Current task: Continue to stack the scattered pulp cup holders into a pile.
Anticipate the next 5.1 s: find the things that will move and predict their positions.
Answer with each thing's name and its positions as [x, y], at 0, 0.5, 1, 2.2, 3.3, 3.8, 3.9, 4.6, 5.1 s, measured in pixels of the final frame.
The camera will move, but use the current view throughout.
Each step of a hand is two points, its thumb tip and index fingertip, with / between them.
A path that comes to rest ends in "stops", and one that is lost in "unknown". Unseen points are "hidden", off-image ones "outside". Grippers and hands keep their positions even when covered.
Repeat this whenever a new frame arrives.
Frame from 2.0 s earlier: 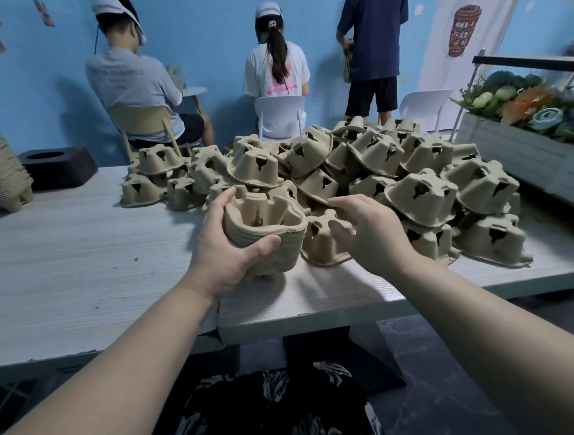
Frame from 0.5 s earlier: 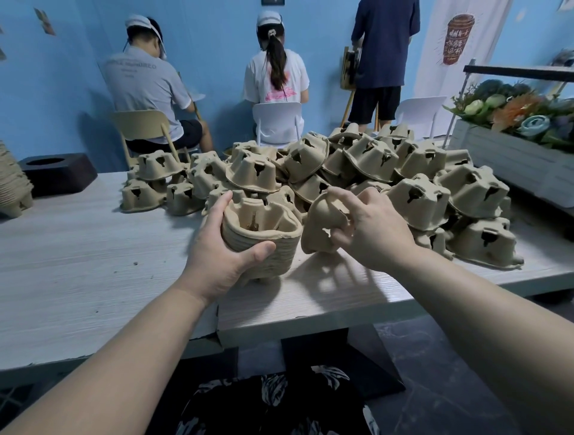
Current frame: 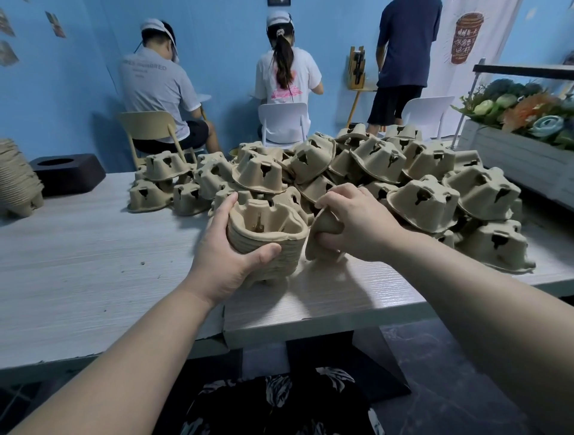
stack of nested pulp cup holders: [268, 238] [268, 238] [261, 249] [126, 233] [110, 231] stops
pulp cup holder: [324, 235] [316, 181] [258, 214] hidden hidden hidden hidden hidden hidden
pulp cup holder: [260, 172] [260, 172] [260, 172] [260, 172] [261, 174] [267, 180] [267, 180] [264, 174] [262, 267]
pulp cup holder: [310, 159] [310, 159] [310, 159] [310, 159] [306, 164] [306, 164] [305, 164] [315, 181] [316, 263]
left hand: [279, 250]/[238, 191] [278, 250]/[238, 191] [274, 253]/[238, 193] [117, 248]/[85, 210] [268, 184]/[248, 144] [273, 176]/[258, 148] [275, 175]/[261, 148] [270, 173]/[250, 143] [266, 267]/[249, 237]
right hand: [318, 237]/[315, 203] [337, 178]/[330, 173] [291, 225]/[282, 216] [140, 250]/[142, 199] [300, 173]/[309, 138] [304, 162]/[307, 131] [302, 166]/[306, 137] [318, 171]/[328, 145] [327, 257]/[310, 230]

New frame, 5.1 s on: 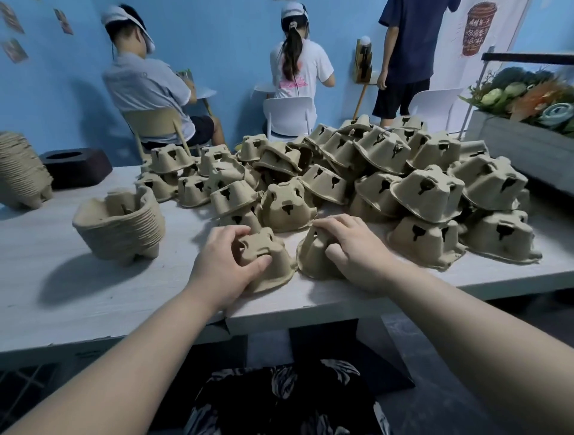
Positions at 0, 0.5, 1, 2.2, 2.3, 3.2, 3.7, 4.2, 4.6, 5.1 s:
pulp cup holder: [265, 257] [257, 261] [257, 262] [247, 245] [253, 247] [288, 255] [293, 254] [320, 243] [347, 239] [348, 240]
pulp cup holder: [318, 254] [326, 227] [332, 238] [318, 240] [318, 239] [311, 222] [300, 237] hidden hidden hidden
pulp cup holder: [429, 193] [429, 193] [429, 193] [429, 193] [429, 193] [429, 193] [429, 193] [429, 193] [429, 193] [386, 198]
left hand: [268, 257]/[251, 227] [263, 266]/[238, 233] [262, 266]/[238, 236] [241, 228]/[233, 213] [243, 235]/[241, 224] [274, 237]/[273, 213] [304, 252]/[266, 208] [348, 259]/[301, 203] [367, 253]/[319, 201] [368, 250]/[320, 203]
right hand: [329, 246]/[312, 221] [339, 213]/[337, 197] [354, 247]/[362, 216] [345, 255]/[343, 240] [346, 254]/[344, 240] [337, 243]/[343, 246] [330, 254]/[324, 249] [358, 253]/[357, 240] [424, 209]/[466, 172] [406, 218]/[421, 172]

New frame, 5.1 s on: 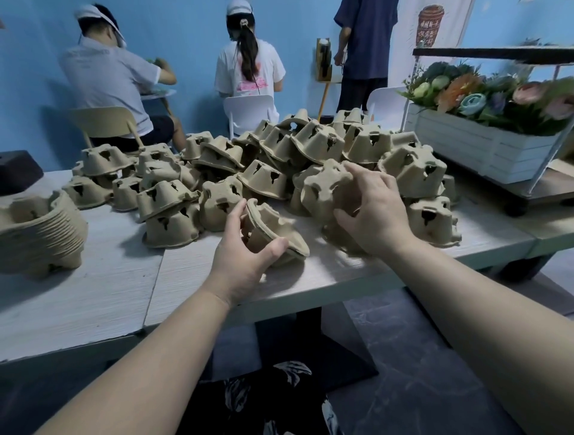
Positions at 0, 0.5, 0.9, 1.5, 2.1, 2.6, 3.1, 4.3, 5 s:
pulp cup holder: [327, 190] [314, 212] [295, 199] [288, 194] [291, 209] [280, 210] [275, 217] hidden hidden
pulp cup holder: [343, 237] [343, 237] [343, 237] [343, 237] [343, 237] [343, 237] [343, 237] [332, 224] [326, 215]
right hand: [337, 209]/[348, 162] [326, 210]/[343, 207] [317, 213]/[311, 179] [299, 215]/[300, 204] [307, 241]/[297, 205] [295, 220]/[292, 207] [293, 226]/[285, 213] [331, 209]/[347, 180] [338, 193]/[343, 169]

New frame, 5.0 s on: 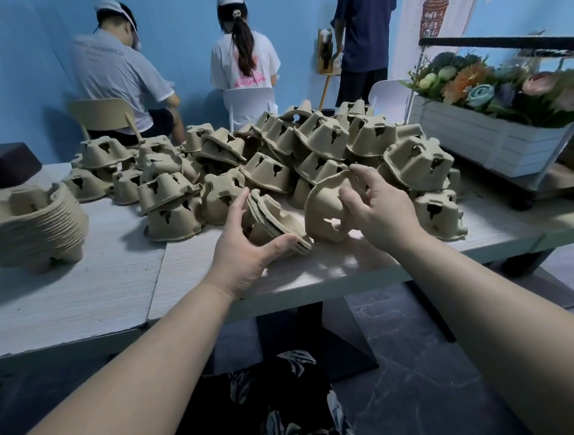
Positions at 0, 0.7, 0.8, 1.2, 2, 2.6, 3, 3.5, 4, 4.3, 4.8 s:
pulp cup holder: [275, 223] [269, 198] [270, 187] [263, 146] [293, 159] [301, 200] [302, 215] [302, 217] [300, 216] [302, 218] [301, 221]
pulp cup holder: [331, 208] [317, 158] [298, 156] [269, 101] hidden hidden hidden hidden hidden hidden hidden
pulp cup holder: [323, 135] [323, 135] [323, 135] [323, 135] [320, 131] [306, 140] [306, 183] [325, 177] [324, 190] [311, 195] [309, 195]
left hand: [298, 240]/[251, 187] [297, 207]/[247, 166] [293, 190]/[246, 153] [279, 135]/[243, 127] [317, 161]/[265, 136] [331, 204]/[268, 173] [333, 221]/[266, 184] [325, 225]/[267, 183] [323, 226]/[270, 183] [327, 227]/[272, 182] [327, 227]/[270, 183]
right hand: [343, 186]/[348, 161] [344, 157]/[340, 166] [323, 155]/[318, 160] [292, 132]/[286, 141] [312, 126]/[333, 112] [337, 153]/[327, 137] [329, 191]/[332, 149] [350, 180]/[344, 180] [336, 221]/[344, 220] [352, 209]/[341, 204] [343, 210]/[331, 206]

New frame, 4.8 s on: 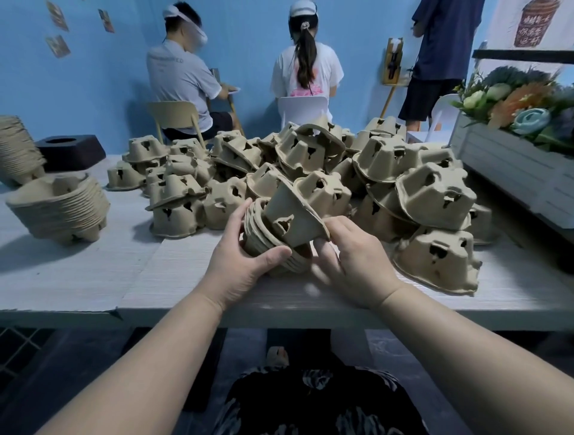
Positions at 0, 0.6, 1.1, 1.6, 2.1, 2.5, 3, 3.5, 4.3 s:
pulp cup holder: [272, 240] [273, 237] [281, 235] [328, 243] [317, 245] [309, 243] [293, 241] [285, 235] [291, 242]
pulp cup holder: [294, 214] [283, 221] hidden hidden hidden hidden hidden hidden hidden
pulp cup holder: [439, 259] [439, 259] [439, 259] [425, 255] [385, 261] [365, 257] [354, 241] [350, 205] [337, 230]
left hand: [290, 252]/[254, 197] [289, 252]/[251, 197] [299, 255]/[257, 197] [349, 271]/[304, 201] [334, 270]/[289, 202] [324, 263]/[281, 203] [307, 260]/[266, 206] [301, 255]/[259, 205] [313, 265]/[271, 205]
right hand: [316, 237]/[313, 230] [312, 251]/[301, 239] [330, 247]/[320, 226] [426, 256]/[446, 229] [375, 261]/[399, 231] [359, 260]/[369, 224] [358, 227]/[372, 216] [353, 216]/[377, 213] [371, 226]/[364, 218]

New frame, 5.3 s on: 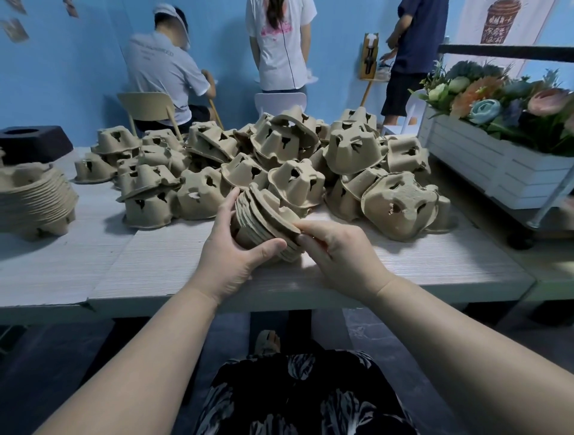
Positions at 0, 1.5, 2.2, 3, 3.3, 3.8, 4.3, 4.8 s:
pulp cup holder: [265, 226] [304, 221] [297, 222] [298, 222] [297, 222] [304, 213] [298, 205] [298, 209]
pulp cup holder: [400, 205] [381, 231] [361, 206] [339, 191] [320, 204] [323, 200] hidden hidden
pulp cup holder: [353, 149] [353, 149] [353, 149] [353, 149] [353, 149] [353, 149] [345, 151] [346, 173]
left hand: [287, 245]/[242, 186] [322, 246]/[279, 183] [319, 244]/[277, 184] [317, 243]/[277, 184] [318, 238]/[274, 183] [322, 224]/[287, 177] [317, 218]/[276, 173] [317, 220]/[276, 176]
right hand: [299, 233]/[286, 227] [370, 219]/[377, 208] [359, 227]/[378, 211] [364, 203]/[361, 204] [343, 222]/[334, 218] [348, 195]/[351, 185] [352, 155]/[356, 132] [349, 182]/[367, 136]

